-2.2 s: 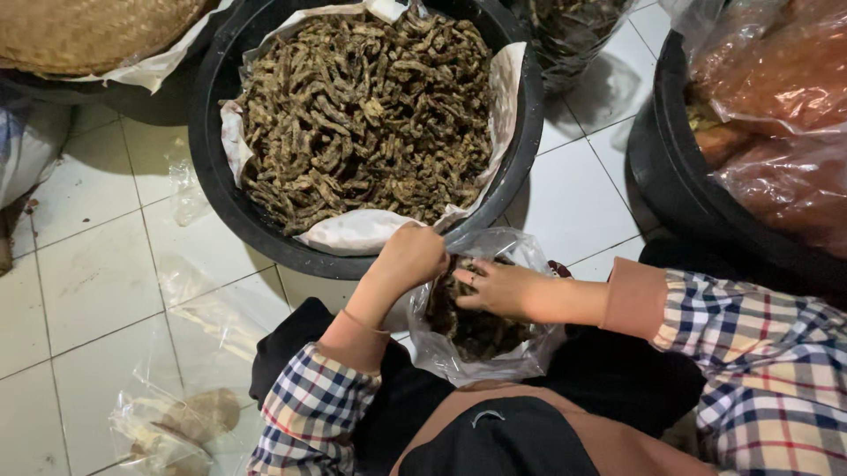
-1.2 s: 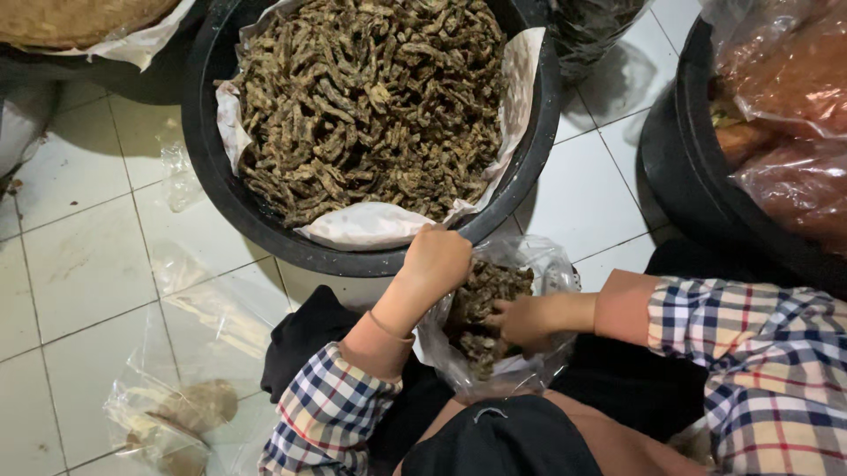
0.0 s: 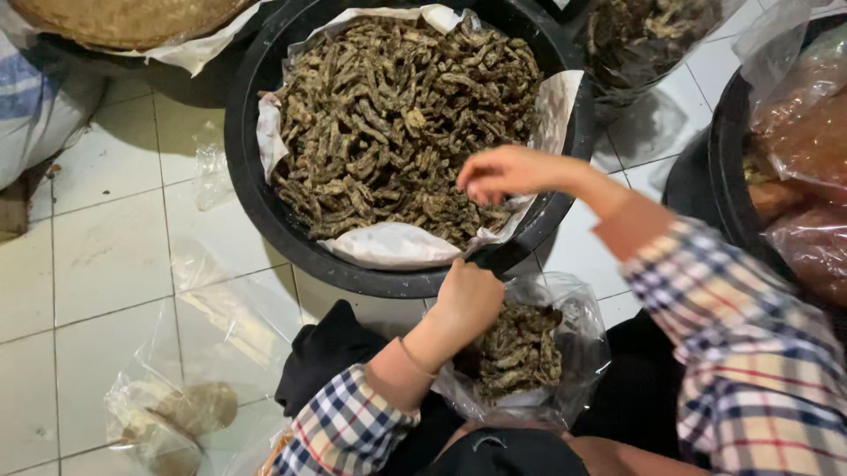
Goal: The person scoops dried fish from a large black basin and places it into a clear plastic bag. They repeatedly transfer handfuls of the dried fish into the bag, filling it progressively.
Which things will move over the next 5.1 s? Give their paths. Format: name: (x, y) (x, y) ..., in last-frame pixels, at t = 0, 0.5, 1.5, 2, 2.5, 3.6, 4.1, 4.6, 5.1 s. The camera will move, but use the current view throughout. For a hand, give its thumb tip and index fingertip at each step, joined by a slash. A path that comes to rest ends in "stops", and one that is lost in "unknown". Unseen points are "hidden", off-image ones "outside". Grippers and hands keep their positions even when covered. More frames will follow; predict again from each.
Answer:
clear plastic bag of dried fish: (520, 354) (498, 348) (504, 341) stops
handful of dried fish: hidden hidden hidden hidden (482, 211) (513, 344) hidden hidden hidden
left hand: (489, 297)/(483, 303) (492, 332)/(487, 330) (503, 328)/(497, 322) (505, 331)/(499, 323) (503, 324)/(499, 314) (472, 279)/(461, 278) (475, 282)/(465, 282) stops
right hand: (479, 191)/(468, 192) (480, 185)/(494, 175) (453, 212)/(466, 202) (459, 209)/(478, 203) (465, 208)/(470, 200) (529, 360)/(494, 328) (546, 359)/(541, 352) (534, 362)/(498, 351) (546, 344)/(542, 329)

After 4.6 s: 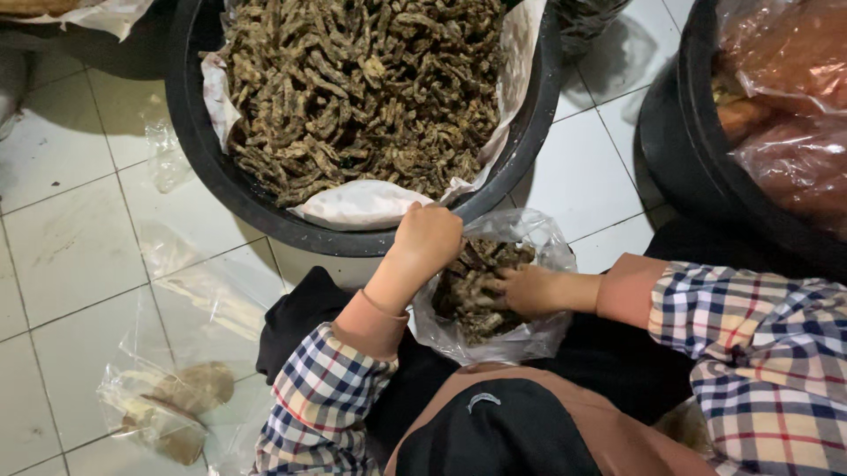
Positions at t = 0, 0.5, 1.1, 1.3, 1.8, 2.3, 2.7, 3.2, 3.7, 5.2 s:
clear plastic bag of dried fish: (490, 288) (490, 287) (490, 297) (486, 288) (462, 281) (463, 281) (462, 279) (478, 284) (491, 299) (485, 299)
handful of dried fish: hidden hidden hidden hidden hidden hidden hidden (448, 160) (473, 151) hidden
left hand: (455, 237)/(445, 237) (451, 235)/(445, 238) (457, 240)/(452, 246) (458, 246)/(454, 251) (465, 253)/(459, 249) (470, 254)/(463, 249) (470, 256)/(465, 251) (468, 251)/(463, 252) (449, 229)/(440, 229) (413, 264)/(408, 257)
right hand: (519, 310)/(484, 303) (530, 291)/(525, 277) (519, 299)/(506, 294) (456, 158)/(446, 161) (452, 171)/(471, 169) (429, 177)/(445, 157) (431, 183)/(437, 156) (437, 164)/(440, 159) (482, 139)/(477, 126) (493, 230)/(481, 226)

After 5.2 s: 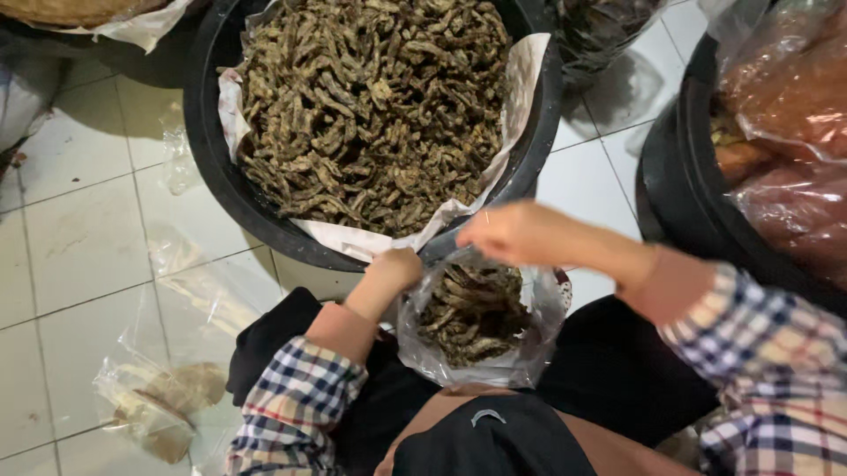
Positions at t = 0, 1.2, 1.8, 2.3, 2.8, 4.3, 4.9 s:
handful of dried fish: hidden (329, 173) (365, 89) (518, 314) hidden hidden hidden
handful of dried fish: hidden hidden hidden hidden hidden (333, 114) (383, 80)
left hand: (411, 277)/(407, 271) (440, 289)/(429, 269) (457, 238)/(432, 228) (457, 263)/(458, 260) (459, 265)/(457, 255) (468, 262)/(462, 259) (473, 258)/(447, 240)
right hand: (485, 250)/(474, 246) (309, 172)/(331, 150) (359, 101)/(360, 85) (532, 345)/(500, 332) (521, 312)/(521, 304) (334, 127)/(306, 119) (396, 81)/(386, 59)

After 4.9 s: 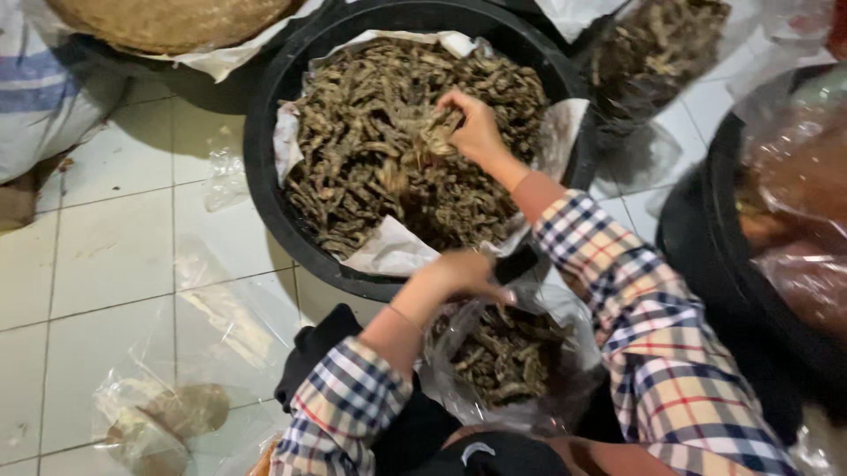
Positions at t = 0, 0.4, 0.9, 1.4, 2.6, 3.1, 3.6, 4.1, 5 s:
handful of dried fish: (437, 130) (530, 297) hidden hidden hidden hidden hidden hidden hidden
handful of dried fish: hidden hidden hidden hidden (412, 146) (442, 133) (538, 276) hidden hidden
left hand: (501, 298)/(475, 279) (452, 249)/(445, 235) (463, 270)/(456, 261) (464, 280)/(457, 279) (431, 231)/(416, 232) (460, 223)/(452, 221) (480, 242)/(477, 243) (487, 261)/(478, 251) (533, 263)/(493, 251)
right hand: (447, 131)/(442, 113) (521, 300)/(526, 289) (540, 360)/(506, 334) (527, 375)/(512, 368) (401, 173)/(392, 133) (440, 140)/(444, 127) (545, 316)/(532, 292) (530, 354)/(486, 334) (514, 369)/(490, 359)

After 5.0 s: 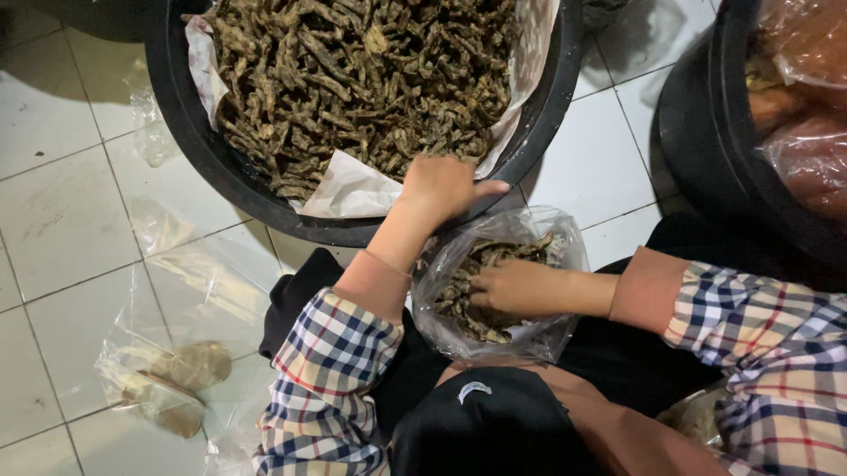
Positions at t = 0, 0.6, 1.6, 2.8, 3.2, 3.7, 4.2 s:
clear plastic bag of dried fish: (498, 287) (496, 286) (502, 289) (501, 275) (494, 273) stops
handful of dried fish: hidden hidden hidden hidden (353, 154) (388, 114) (503, 248)
left hand: (506, 190)/(462, 181) (470, 209)/(474, 204) (489, 224)/(486, 198) (359, 178)/(375, 145) (368, 168)/(372, 156) (400, 144)/(399, 122) (505, 270)/(531, 220)
right hand: (497, 305)/(472, 298) (546, 333)/(547, 326) (512, 297)/(499, 287) (536, 231)/(517, 209) (538, 223)/(507, 188) (548, 211)/(509, 185) (564, 212)/(518, 191)

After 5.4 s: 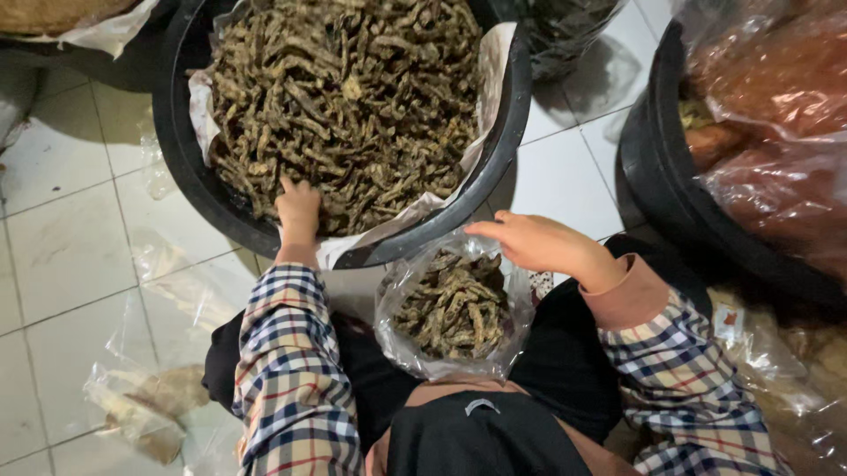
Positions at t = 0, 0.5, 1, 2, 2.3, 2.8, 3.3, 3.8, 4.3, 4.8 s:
clear plastic bag of dried fish: (454, 307) (453, 307) (462, 306) (457, 303) (459, 317) (463, 312) (464, 315) (459, 306) (461, 325) (465, 328)
handful of dried fish: (299, 190) (320, 134) (488, 305) hidden hidden hidden hidden hidden hidden hidden
handful of dried fish: hidden hidden hidden hidden hidden (271, 154) (278, 142) (434, 174) (464, 293) hidden
left hand: (306, 210)/(310, 198) (326, 158)/(321, 125) (470, 314)/(493, 300) (332, 157)/(338, 127) (291, 161)/(290, 131) (287, 160)/(291, 147) (284, 128)/(278, 127) (389, 183)/(393, 178) (457, 308)/(473, 280) (446, 274)/(451, 270)
right hand: (506, 243)/(469, 230) (509, 250)/(470, 231) (509, 244)/(472, 230) (506, 263)/(471, 231) (470, 283)/(429, 231) (456, 261)/(432, 227) (460, 256)/(430, 222) (464, 250)/(442, 215) (472, 265)/(447, 231) (492, 321)/(459, 303)

